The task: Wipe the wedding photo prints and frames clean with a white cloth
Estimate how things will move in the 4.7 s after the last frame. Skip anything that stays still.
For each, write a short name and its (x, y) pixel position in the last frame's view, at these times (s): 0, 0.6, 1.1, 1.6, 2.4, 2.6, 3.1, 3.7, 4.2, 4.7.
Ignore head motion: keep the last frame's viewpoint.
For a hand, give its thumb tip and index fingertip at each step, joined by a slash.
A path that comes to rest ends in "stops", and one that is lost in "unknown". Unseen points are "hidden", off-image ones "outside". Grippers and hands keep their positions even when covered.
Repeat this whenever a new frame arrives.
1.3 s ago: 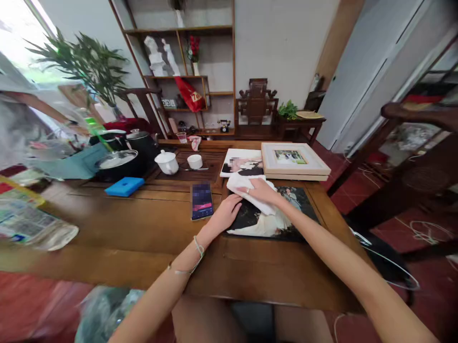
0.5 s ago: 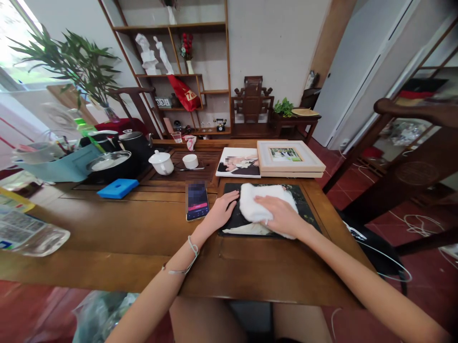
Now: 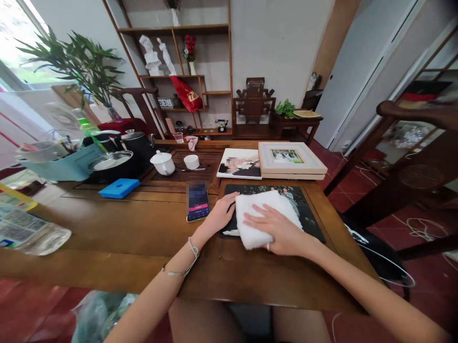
white folded cloth: (266, 217) (285, 197) (292, 229) (274, 209) (277, 225) (268, 202) (306, 212) (290, 190) (293, 219) (279, 196)
right hand: (266, 242)/(242, 222) (268, 208)/(263, 191) (299, 254)/(272, 235) (264, 230)/(251, 208) (270, 247)/(252, 222) (254, 215)/(248, 197) (296, 228)/(284, 207) (281, 201)/(274, 187) (288, 243)/(274, 222) (267, 211)/(261, 195)

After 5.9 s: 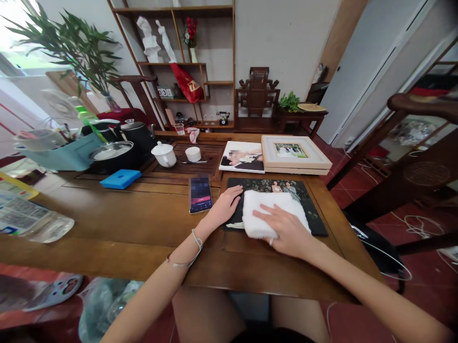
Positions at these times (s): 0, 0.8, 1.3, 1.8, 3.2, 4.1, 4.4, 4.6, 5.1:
white folded cloth: (273, 214) (282, 201) (261, 186) (283, 217) (278, 187) (302, 191) (288, 230) (278, 200) (308, 208)
right hand: (266, 235)/(251, 214) (263, 200)/(268, 199) (244, 183)/(250, 184) (272, 238)/(260, 217) (263, 198)/(259, 185) (291, 202)/(287, 187) (284, 261)/(268, 234) (270, 214)/(262, 198) (295, 225)/(287, 206)

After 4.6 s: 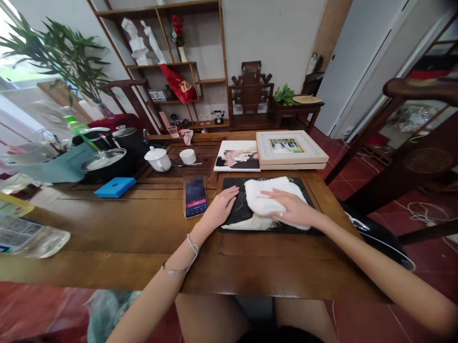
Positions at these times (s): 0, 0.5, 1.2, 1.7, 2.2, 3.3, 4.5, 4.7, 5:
white folded cloth: (275, 199) (305, 205) (259, 210) (291, 204) (244, 185) (261, 192) (286, 220) (304, 197) (283, 184)
left hand: (235, 198)/(242, 193) (235, 198)/(241, 194) (232, 193)/(238, 189) (243, 203)/(245, 195) (243, 203)/(246, 200) (231, 195)/(238, 183) (236, 198)/(242, 190) stops
right hand: (267, 214)/(258, 197) (293, 223)/(285, 204) (242, 227)/(236, 207) (274, 206)/(274, 201) (228, 185)/(237, 188) (250, 206)/(243, 191) (293, 242)/(266, 223) (297, 207)/(284, 192) (273, 195)/(263, 179)

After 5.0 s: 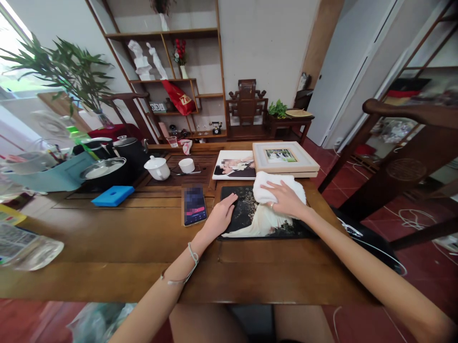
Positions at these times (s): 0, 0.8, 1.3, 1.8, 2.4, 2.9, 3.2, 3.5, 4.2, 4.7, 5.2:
white folded cloth: (279, 191) (287, 190) (292, 208) (289, 209) (277, 190) (273, 222) (271, 189) (266, 221) (264, 206) (269, 227) (251, 193)
right hand: (269, 203)/(260, 187) (283, 203)/(269, 188) (297, 226)/(276, 209) (293, 228)/(271, 210) (271, 201)/(260, 187) (279, 245)/(255, 227) (264, 201)/(255, 187) (261, 245)/(243, 222) (247, 221)/(242, 202) (256, 243)/(247, 224) (238, 190)/(241, 192)

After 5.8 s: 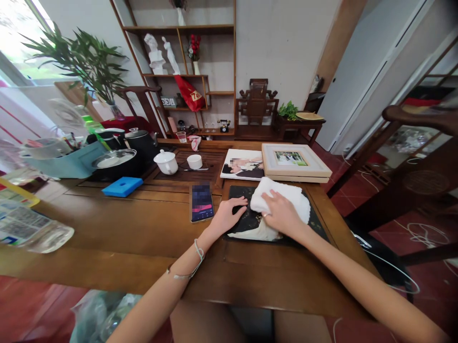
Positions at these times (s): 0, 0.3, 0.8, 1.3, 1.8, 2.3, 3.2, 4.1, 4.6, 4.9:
white folded cloth: (281, 201) (267, 233) (277, 192) (284, 230) (286, 199) (295, 204) (302, 221) (287, 219) (268, 215) (268, 239)
left hand: (246, 207)/(250, 205) (242, 202)/(248, 199) (243, 206)/(249, 203) (242, 205)/(249, 204) (242, 205)/(249, 206) (243, 205)/(249, 206) (243, 205)/(250, 205) (243, 206)/(250, 205) (240, 201)/(247, 195) (241, 201)/(248, 198)
right hand: (263, 212)/(261, 196) (254, 263)/(240, 235) (270, 203)/(261, 188) (288, 255)/(265, 237) (280, 213)/(267, 197) (294, 220)/(281, 205) (306, 244)/(289, 226) (289, 241)/(270, 223) (254, 233)/(244, 213) (258, 267)/(240, 241)

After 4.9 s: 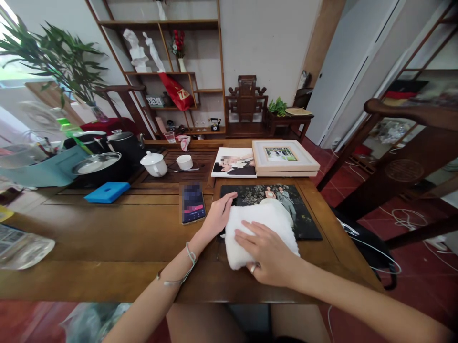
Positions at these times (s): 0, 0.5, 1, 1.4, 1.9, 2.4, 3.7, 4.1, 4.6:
white folded cloth: (260, 234) (263, 194) (261, 190) (263, 240) (284, 191) (264, 216) (269, 188) (277, 219) (277, 190)
left hand: (232, 199)/(239, 195) (241, 209)/(245, 202) (239, 208)/(245, 201) (235, 204)/(242, 198) stops
right hand: (251, 263)/(232, 239) (250, 191)/(249, 191) (251, 193)/(246, 185) (250, 268)/(235, 239) (272, 197)/(267, 184) (265, 238)/(246, 220) (263, 199)/(254, 186) (277, 242)/(258, 223) (271, 202)/(260, 188)

